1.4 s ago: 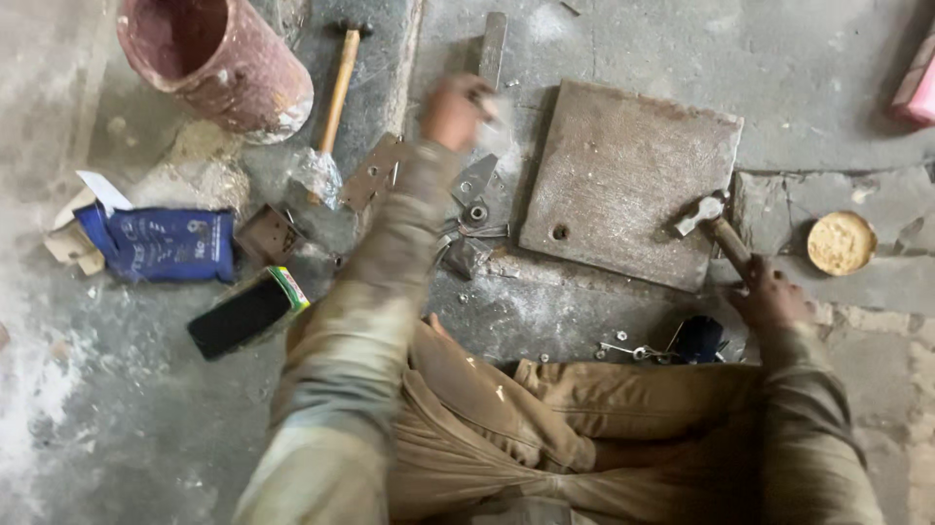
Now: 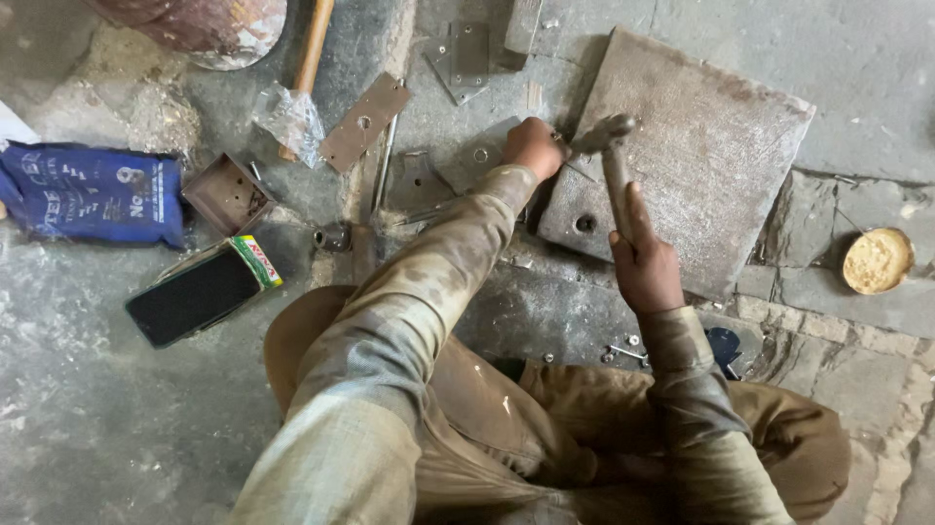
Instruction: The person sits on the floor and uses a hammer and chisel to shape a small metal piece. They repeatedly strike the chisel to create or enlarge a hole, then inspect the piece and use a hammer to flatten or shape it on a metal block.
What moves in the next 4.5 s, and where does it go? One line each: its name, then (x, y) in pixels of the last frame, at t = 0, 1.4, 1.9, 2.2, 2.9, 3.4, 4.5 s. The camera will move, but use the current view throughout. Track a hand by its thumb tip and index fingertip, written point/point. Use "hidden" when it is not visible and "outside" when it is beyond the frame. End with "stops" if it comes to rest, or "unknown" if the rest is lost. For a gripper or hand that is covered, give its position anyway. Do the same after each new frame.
ball-peen hammer with dark wooden handle: (617, 178) (679, 246) (667, 239) (647, 188) (621, 185) (671, 238) (680, 238)
tapered steel plate with hole: (473, 160) (473, 160) (473, 160) (473, 160) (473, 160) (473, 160) (599, 160)
small rectangular steel plate with hole: (579, 160) hidden (579, 144) (583, 142) (577, 151) (578, 149) hidden
left hand: (566, 145)/(550, 145) (573, 180)/(574, 158) (563, 149)/(571, 148) (575, 156)/(554, 149) (556, 152)/(556, 146) (575, 147)/(561, 144) (543, 142)/(575, 140)
right hand: (611, 239)/(635, 190) (657, 288)/(696, 253) (646, 288)/(683, 247) (628, 255)/(663, 206) (613, 240)/(638, 188) (655, 293)/(688, 248) (661, 293)/(698, 247)

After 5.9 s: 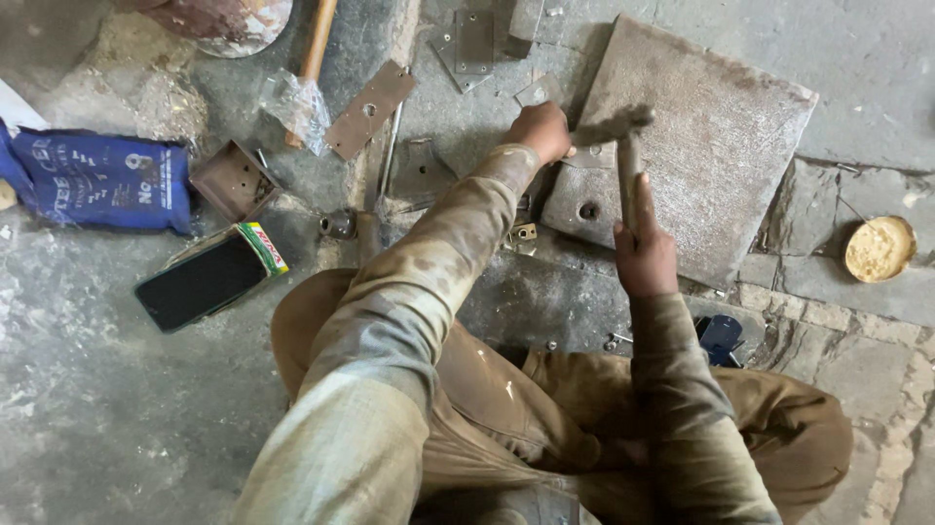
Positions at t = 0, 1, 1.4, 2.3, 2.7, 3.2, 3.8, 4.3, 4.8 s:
ball-peen hammer with dark wooden handle: (630, 168) (711, 256) stops
tapered steel plate with hole: (589, 155) (657, 309) (661, 349) (700, 383) (708, 382) (718, 391) (697, 355) stops
small brass fitting with holes: (524, 232) hidden hidden (692, 420) (691, 411) (691, 407) (675, 374) stops
left hand: (572, 152)/(554, 140) (617, 208)/(633, 199) (566, 225)/(572, 215) (688, 433)/(719, 418) (704, 426)/(691, 408) (692, 430)/(710, 407) (669, 388)/(689, 366) stops
right hand: (620, 229)/(648, 179) (653, 325)/(653, 302) (683, 348)/(660, 325) (692, 409)/(695, 353) (689, 402)/(704, 347) (685, 395)/(698, 343) (671, 384)/(682, 324) (675, 388)/(682, 328) (678, 392)/(683, 331)

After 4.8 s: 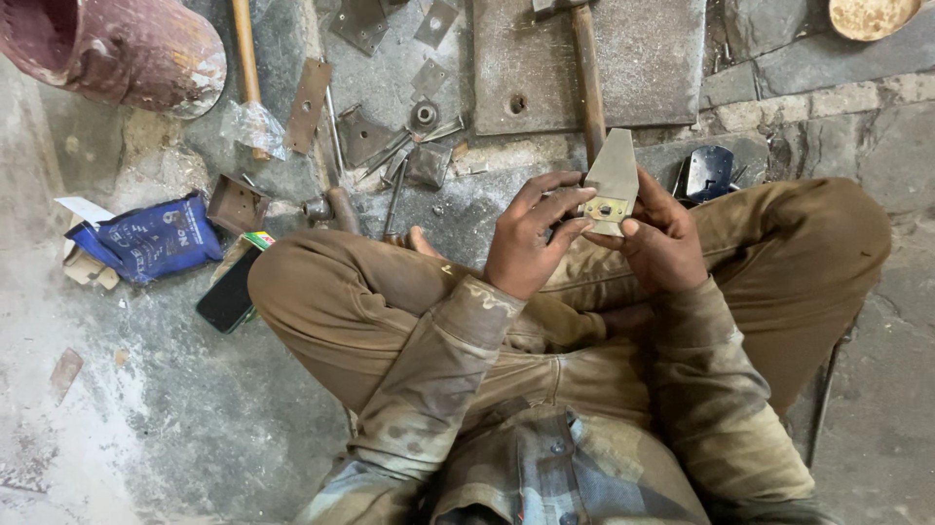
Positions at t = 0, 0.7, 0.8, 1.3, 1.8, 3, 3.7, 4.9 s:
tapered steel plate with hole: (612, 178) (607, 182) (604, 186) (593, 180) (597, 184) (598, 189) (596, 188) (620, 297)
left hand: (590, 226)/(591, 189) (582, 215)/(563, 182) (589, 219)/(574, 185) (585, 216)/(583, 191) (574, 208)/(587, 189) (575, 228)/(584, 198) (579, 226)/(585, 200) (606, 270)/(591, 269)
right hand: (628, 225)/(625, 163) (617, 226)/(622, 166) (613, 229)/(618, 168) (601, 229)/(619, 158) (603, 233)/(611, 195) (605, 232)/(613, 204) (605, 235)/(611, 206) (628, 274)/(644, 277)

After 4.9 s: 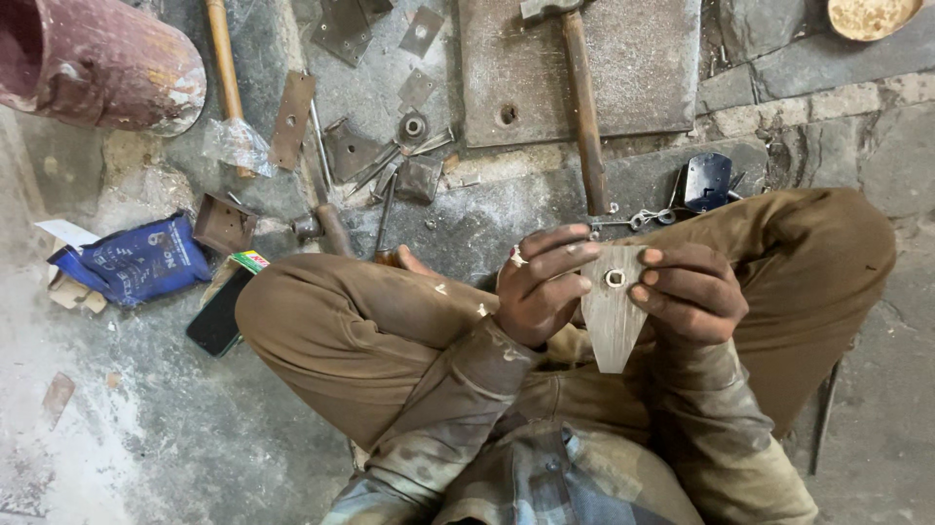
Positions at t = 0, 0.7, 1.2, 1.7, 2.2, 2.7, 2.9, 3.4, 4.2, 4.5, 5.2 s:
tapered steel plate with hole: (614, 309) (600, 176) (596, 183) (598, 184) (599, 183) (599, 185) (600, 184) (587, 160) (589, 150) (596, 151) (605, 145)
small brass fitting with holes: hidden (594, 208) (594, 214) (595, 215) (597, 214) (596, 216) (596, 215) (583, 193) (580, 178) (585, 179) (598, 170)
thin wire applicator: hidden hidden hidden hidden hidden hidden hidden hidden hidden outside (790, 71)
left hand: (599, 282)/(583, 283) (568, 213)/(572, 185) (582, 229)/(576, 191) (583, 230)/(577, 193) (585, 229)/(579, 192) (584, 228)/(578, 194) (586, 229)/(579, 195) (579, 196)/(569, 174) (585, 176)/(574, 161) (591, 177)/(580, 160) (602, 175)/(589, 160)
right hand: (622, 284)/(637, 288) (609, 227)/(622, 201) (606, 230)/(621, 207) (605, 229)/(621, 207) (607, 229)/(622, 205) (606, 231)/(620, 208) (606, 230)/(619, 208) (615, 211)/(638, 166) outside outside outside

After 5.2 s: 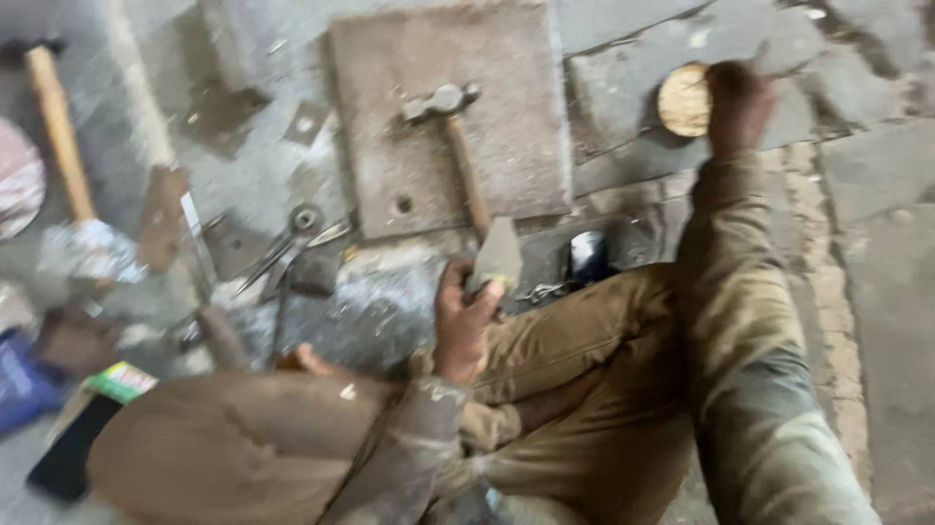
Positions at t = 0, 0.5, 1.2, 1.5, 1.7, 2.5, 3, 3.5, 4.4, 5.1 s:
tapered steel plate with hole: (497, 258) (502, 271) (507, 280) (507, 280) (511, 282) (513, 282) (517, 285) (512, 290) (480, 276) (509, 284)
small brass fitting with holes: (494, 281) (496, 310) (501, 330) (501, 327) (504, 329) (500, 338) (504, 339) (503, 333) (472, 311) (496, 358)
thin wire applicator: (630, 196) (549, 303) (523, 331) (521, 329) (525, 327) (508, 335) (511, 342) hidden hidden hidden
left hand: (498, 287)/(485, 272) (504, 302)/(488, 284) (510, 311)/(495, 295) (511, 311)/(494, 292) (512, 314)/(497, 295) (526, 320)/(500, 295) (528, 323)/(500, 299) (517, 319)/(502, 297) (487, 300)/(473, 281) (509, 327)/(502, 308)
right hand: (716, 66)/(715, 61) (571, 303)/(566, 297) (547, 333)/(539, 329) (551, 337)/(535, 332) (551, 331)/(540, 329) (525, 335)/(521, 327) (526, 337)/(516, 335) (655, 218)/(663, 225) (566, 230)/(559, 222) (521, 319)/(508, 310)

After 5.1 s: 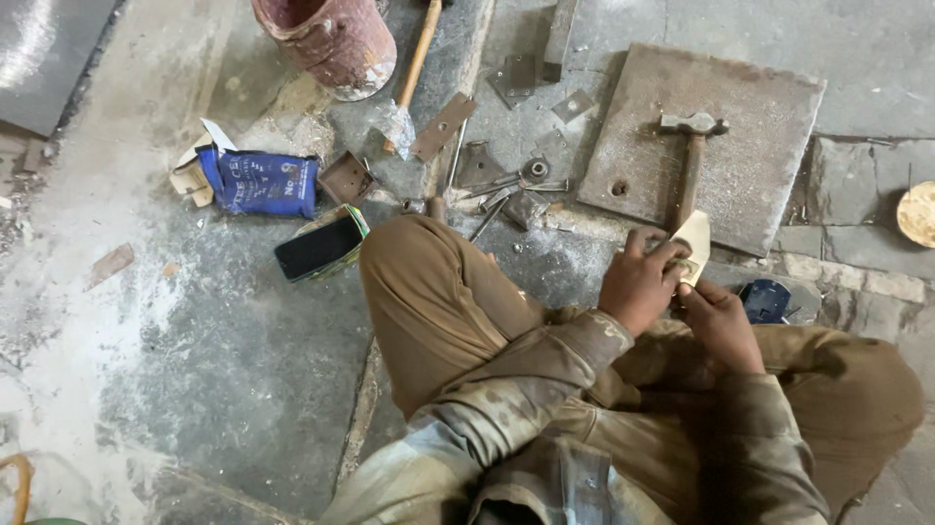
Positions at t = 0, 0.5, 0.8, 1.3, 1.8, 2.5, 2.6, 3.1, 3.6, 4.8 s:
tapered steel plate with hole: (690, 246) (732, 254) (799, 239) (785, 227) (766, 230) (733, 230) (729, 228) (715, 226) (667, 219) (620, 173)
small brass fitting with holes: (679, 268) (633, 275) (611, 278) (580, 282) stops
round steel bushing: (536, 171) (536, 171) (536, 171) (536, 171) (536, 171) (534, 170) (538, 167) (608, 184) (608, 181) hidden
long steel punch: (488, 219) (488, 219) (488, 219) hidden hidden hidden hidden hidden (460, 237) (577, 144)
left hand: (681, 272)/(682, 255) (666, 246)/(666, 240) (594, 258)/(595, 260) (493, 212)/(490, 216) (496, 200)/(488, 197) (532, 176)/(525, 165) (537, 172)/(529, 160) (606, 198)/(602, 174) (475, 184)/(470, 182) (586, 115)/(580, 118)
right hand: (681, 285)/(669, 278) (722, 280)/(714, 279) (774, 277)/(767, 288) (768, 257)/(767, 258) (753, 261)/(755, 254) (726, 258)/(726, 252) (724, 259)/(723, 253) (722, 258)/(719, 250) (678, 247)/(673, 239) (625, 191)/(631, 197)

